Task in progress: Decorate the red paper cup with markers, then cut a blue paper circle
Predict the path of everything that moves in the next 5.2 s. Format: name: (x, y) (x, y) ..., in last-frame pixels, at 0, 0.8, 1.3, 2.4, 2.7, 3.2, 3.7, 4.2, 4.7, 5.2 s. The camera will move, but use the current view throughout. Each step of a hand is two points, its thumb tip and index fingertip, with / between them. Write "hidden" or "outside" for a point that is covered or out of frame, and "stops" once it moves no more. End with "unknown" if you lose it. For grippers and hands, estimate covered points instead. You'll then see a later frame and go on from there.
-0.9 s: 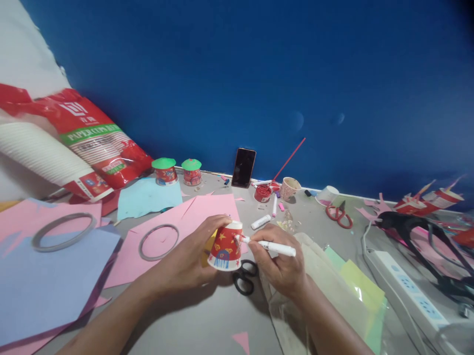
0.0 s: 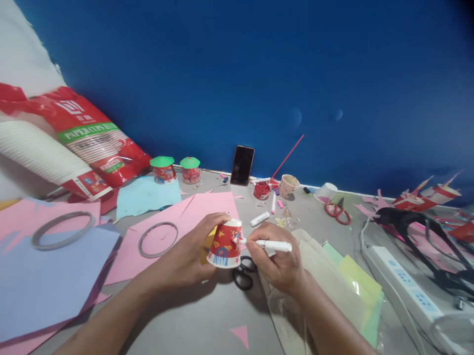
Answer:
white marker with red tip: (266, 245) (270, 242) (280, 239) (285, 238) (286, 239) (286, 238) (283, 240) (283, 237) (282, 238) (280, 245)
right hand: (251, 238)/(247, 250) (254, 236)/(248, 244) (264, 231)/(258, 240) (270, 231)/(266, 241) (270, 232)/(266, 243) (272, 230)/(268, 240) (268, 234)/(266, 247) (270, 231)/(266, 243) (270, 232)/(265, 244) (264, 237)/(259, 250)

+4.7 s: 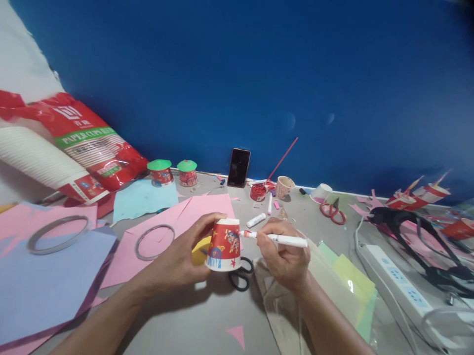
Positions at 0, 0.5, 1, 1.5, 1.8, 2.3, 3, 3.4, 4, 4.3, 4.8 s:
red patterned paper cup: (224, 246) (225, 246) (225, 244) (225, 244) (225, 245) (227, 248) (227, 249) (227, 249) (225, 238) (221, 227) (219, 226)
white marker with red tip: (275, 238) (273, 245) (268, 248) (274, 240) (277, 239) (273, 243) (275, 240) (272, 242) (275, 233) (261, 234) (254, 234)
left hand: (218, 266)/(225, 218) (218, 263)/(227, 221) (221, 261)/(227, 219) (216, 262)/(225, 219) (217, 260)/(227, 220) (217, 264)/(228, 222) (220, 267)/(228, 223) (219, 268)/(228, 224) (223, 261)/(221, 218) (223, 246)/(210, 209) (223, 241)/(211, 210)
right hand: (264, 232)/(259, 243) (258, 237)/(252, 249) (254, 239)/(248, 253) (262, 232)/(259, 246) (263, 231)/(259, 241) (258, 233)/(253, 246) (262, 232)/(256, 242) (258, 235)/(255, 248) (263, 226)/(257, 226) (244, 236)/(245, 230) (244, 233)/(241, 229)

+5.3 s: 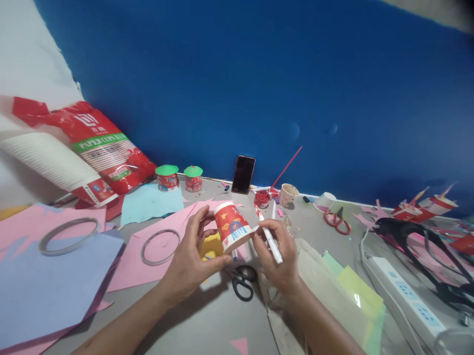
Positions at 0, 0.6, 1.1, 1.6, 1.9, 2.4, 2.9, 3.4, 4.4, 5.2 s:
red patterned paper cup: (233, 227) (252, 231) (245, 277) (227, 249) (221, 241) (222, 244) (223, 244) (223, 246) stops
white marker with red tip: (269, 236) (286, 221) (270, 236) (284, 223) (282, 236) (261, 264) (261, 261) (260, 263) (258, 265) (264, 261)
left hand: (230, 250)/(209, 206) (221, 246)/(218, 215) (234, 279)/(255, 247) (220, 266)/(226, 214) (214, 256)/(221, 213) (215, 258)/(226, 221) (214, 259)/(225, 220) (212, 263)/(226, 225) stops
right hand: (258, 234)/(259, 229) (268, 223)/(276, 216) (257, 250)/(257, 237) (272, 216)/(266, 219) (272, 233)/(261, 230) (250, 257)/(240, 263) (250, 254)/(241, 261) (248, 256)/(239, 263) (245, 256)/(241, 271) (253, 253)/(246, 263)

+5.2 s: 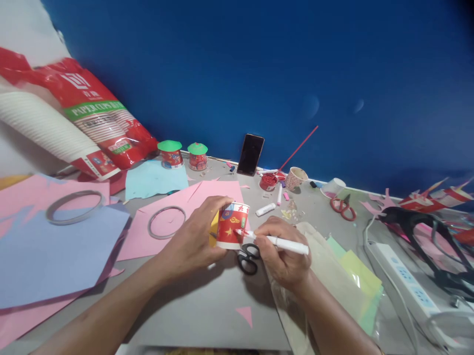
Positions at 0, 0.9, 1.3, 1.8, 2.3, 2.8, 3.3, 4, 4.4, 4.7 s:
white marker with red tip: (274, 242) (284, 241) (283, 245) (278, 251) (280, 246) (290, 240) (282, 245) stops
right hand: (262, 233)/(255, 243) (270, 232)/(265, 247) (270, 236)/(264, 253) (262, 242)/(256, 254) (267, 237)/(261, 253) (276, 231)/(269, 241) (269, 236)/(262, 250) (270, 240)/(262, 243) (268, 240)/(262, 248) (268, 242)/(262, 250)

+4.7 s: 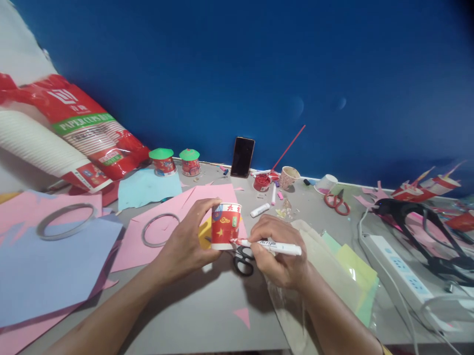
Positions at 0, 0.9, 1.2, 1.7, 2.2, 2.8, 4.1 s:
red patterned paper cup: (226, 226) (227, 222) (227, 223) (227, 223) (227, 223) (217, 213) (218, 220)
white marker with red tip: (270, 247) (281, 234) (277, 234) (276, 236) (275, 235) (263, 211) (279, 199)
left hand: (214, 241)/(223, 204) (222, 243)/(218, 201) (221, 242)/(221, 202) (219, 242)/(221, 201) (220, 242)/(221, 204) (218, 226)/(206, 192) (216, 224)/(201, 200)
right hand: (257, 242)/(250, 250) (260, 229)/(262, 236) (260, 228)/(259, 236) (260, 231)/(259, 242) (258, 232)/(259, 243) (254, 210)/(250, 211) (282, 203)/(279, 200)

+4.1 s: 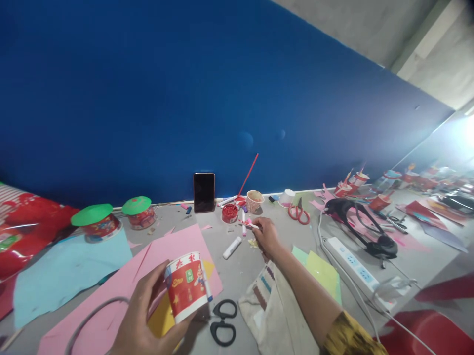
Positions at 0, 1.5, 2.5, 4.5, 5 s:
left hand: (185, 296)/(162, 265) (192, 303)/(167, 268) (194, 304)/(176, 268) unknown
right hand: (255, 230)/(252, 227) (257, 224)/(265, 237) (258, 227)/(267, 241) (263, 232)/(259, 232) (264, 232)/(261, 232)

